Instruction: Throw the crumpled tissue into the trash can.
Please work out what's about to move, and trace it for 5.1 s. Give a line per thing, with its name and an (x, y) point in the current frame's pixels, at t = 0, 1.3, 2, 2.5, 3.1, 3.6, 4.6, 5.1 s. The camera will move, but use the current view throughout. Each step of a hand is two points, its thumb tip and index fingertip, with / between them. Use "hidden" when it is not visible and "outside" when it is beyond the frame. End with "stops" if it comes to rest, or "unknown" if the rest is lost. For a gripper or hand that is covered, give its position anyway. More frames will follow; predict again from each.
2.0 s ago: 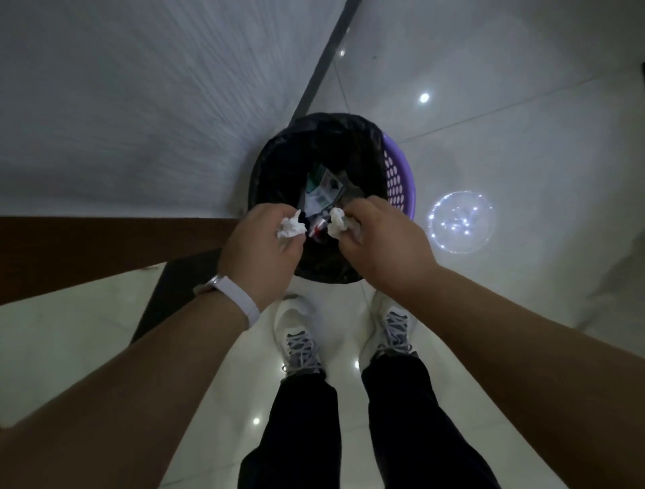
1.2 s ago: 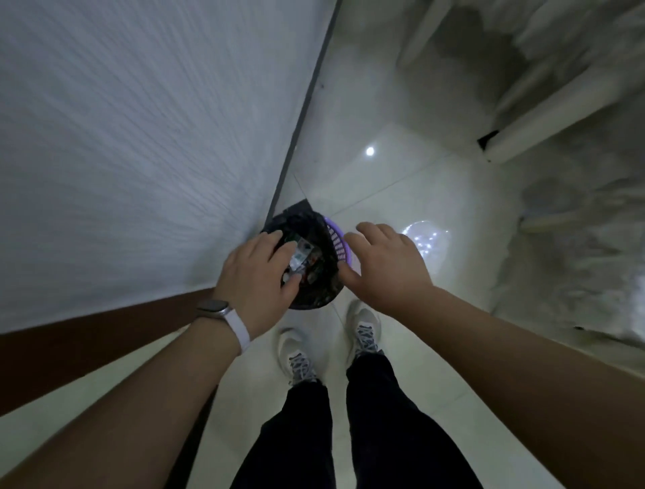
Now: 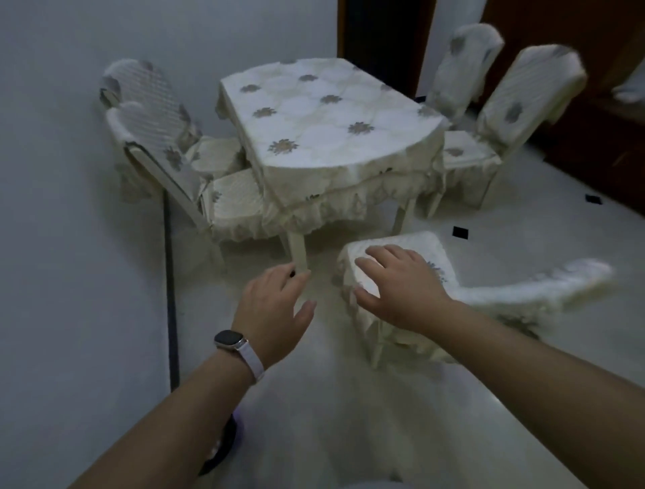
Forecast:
dining chair with quilted cream cover: (469, 297) (502, 259) (529, 274) (525, 275) (504, 231) (484, 190) (479, 138) (473, 132)
left hand: (311, 302)/(303, 278) (512, 292)/(494, 275) (534, 305)/(502, 291) (534, 302)/(494, 295) (507, 244)/(480, 240) (479, 178)/(455, 179) (473, 122)/(449, 131) (464, 118)/(442, 126)
right hand: (358, 288)/(363, 267) (545, 296)/(552, 282) (573, 297)/(557, 280) (560, 300)/(555, 283) (540, 241)/(539, 232) (511, 177)/(510, 171) (487, 126)/(489, 120) (480, 119)/(482, 114)

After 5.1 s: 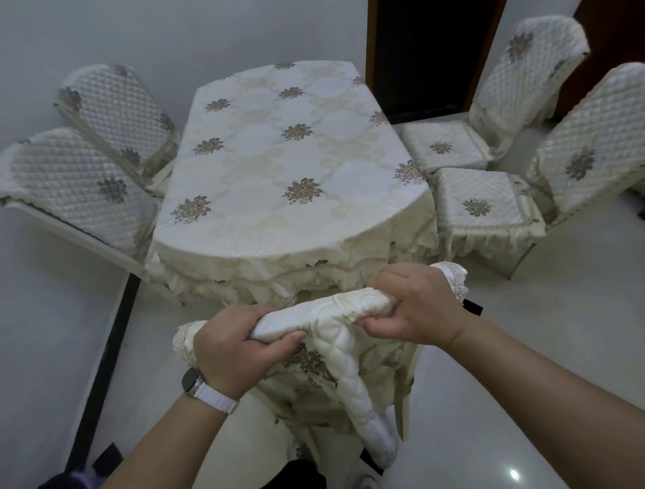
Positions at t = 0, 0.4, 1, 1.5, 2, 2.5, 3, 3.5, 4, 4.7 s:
dining chair with quilted cream cover: (324, 348) (288, 323) (236, 298) (237, 306) (255, 306) (275, 313) (287, 351) (298, 380) (288, 360) (289, 367)
left hand: (300, 326)/(275, 315) (264, 295)/(245, 286) (226, 269)/(212, 259) (229, 309)/(205, 302) (247, 317)/(225, 306) (269, 336)/(242, 323) (275, 380)/(251, 361) (288, 406)/(263, 383) (274, 379)/(255, 358) (277, 385)/(259, 365)
right hand: (358, 311)/(375, 293) (323, 297)/(344, 283) (278, 288)/(298, 277) (281, 302)/(301, 288) (301, 306)/(316, 292) (318, 322)/(327, 303) (329, 366)/(336, 343) (341, 389)/(346, 363) (327, 368)/(337, 347) (329, 376)/(337, 353)

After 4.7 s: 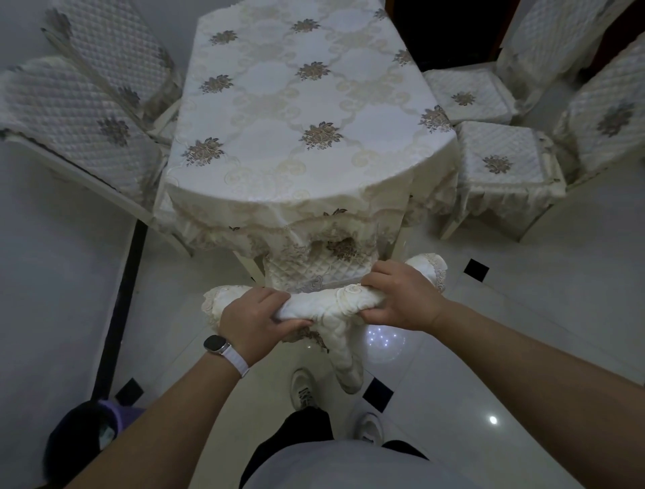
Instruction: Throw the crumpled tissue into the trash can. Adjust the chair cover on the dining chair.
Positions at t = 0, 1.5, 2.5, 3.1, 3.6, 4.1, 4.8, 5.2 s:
dining chair with quilted cream cover: (324, 297) (369, 271) stops
left hand: (309, 317)/(288, 300) (535, 274)/(534, 249) outside outside outside outside outside outside
right hand: (359, 311)/(365, 292) (598, 295)/(609, 270) outside outside outside outside outside outside

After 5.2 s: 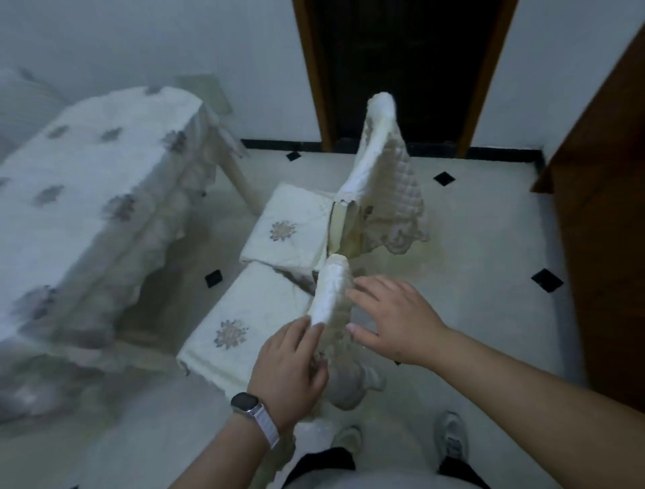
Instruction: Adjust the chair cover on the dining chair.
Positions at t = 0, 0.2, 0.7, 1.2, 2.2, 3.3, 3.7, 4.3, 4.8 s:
dining chair with quilted cover and flower motif on top: (287, 338) (280, 348) (281, 357) (290, 358) (243, 332) (219, 311) (207, 310) (192, 309) (191, 300)
left hand: (322, 365)/(318, 331) (326, 362)/(318, 327) (313, 380)/(285, 360) (293, 389)/(265, 391) (180, 307)/(161, 316) (149, 249)/(130, 269) (115, 257)/(93, 273) (63, 263)/(42, 272) (55, 259)/(45, 264)
right hand: (351, 328)/(353, 298) (353, 320)/(346, 292) (326, 337)/(303, 307) (318, 343)/(305, 326) (216, 276)/(215, 260) (177, 213)/(176, 204) (147, 219)/(150, 208) (109, 230)/(116, 219) (108, 222)/(107, 211)

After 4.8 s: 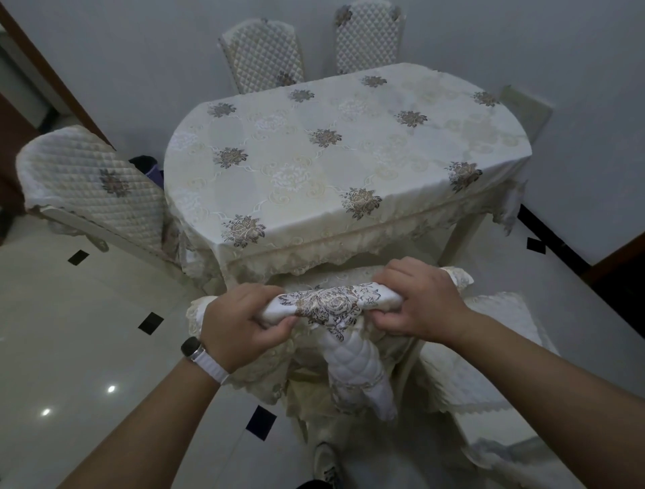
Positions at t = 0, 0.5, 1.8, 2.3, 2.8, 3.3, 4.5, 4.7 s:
dining chair with quilted cover and flower motif on top: (333, 328) (332, 319) (311, 318) (322, 319) (328, 309) (328, 317) stops
left hand: (295, 310)/(282, 293) (306, 304)/(293, 288) (263, 293)/(249, 283) (282, 308)/(266, 301) (310, 296)/(291, 288) (320, 301)/(298, 296) (332, 315)/(311, 306) (328, 317)/(309, 306)
right hand: (369, 308)/(377, 284) (379, 294)/(381, 274) (335, 297)/(343, 278) (353, 300)/(356, 284) (373, 283)/(373, 268) (377, 289)/(377, 274) (387, 300)/(382, 288) (386, 301)/(383, 290)

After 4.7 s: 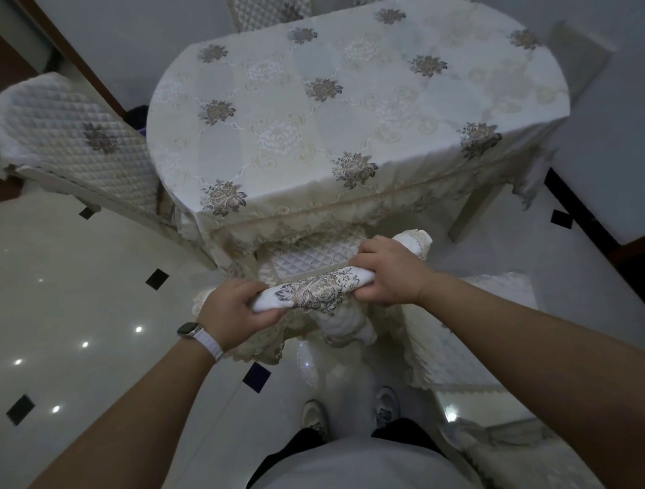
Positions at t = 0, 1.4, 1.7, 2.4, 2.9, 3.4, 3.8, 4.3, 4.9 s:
dining chair with quilted cover and flower motif on top: (317, 292) (330, 310) stops
dining chair with quilted cream cover: (482, 375) (482, 375) (482, 375) outside outside outside outside outside outside
left hand: (285, 308)/(271, 292) outside outside outside outside outside outside outside outside
right hand: (354, 292)/(355, 277) outside outside outside outside outside outside outside outside

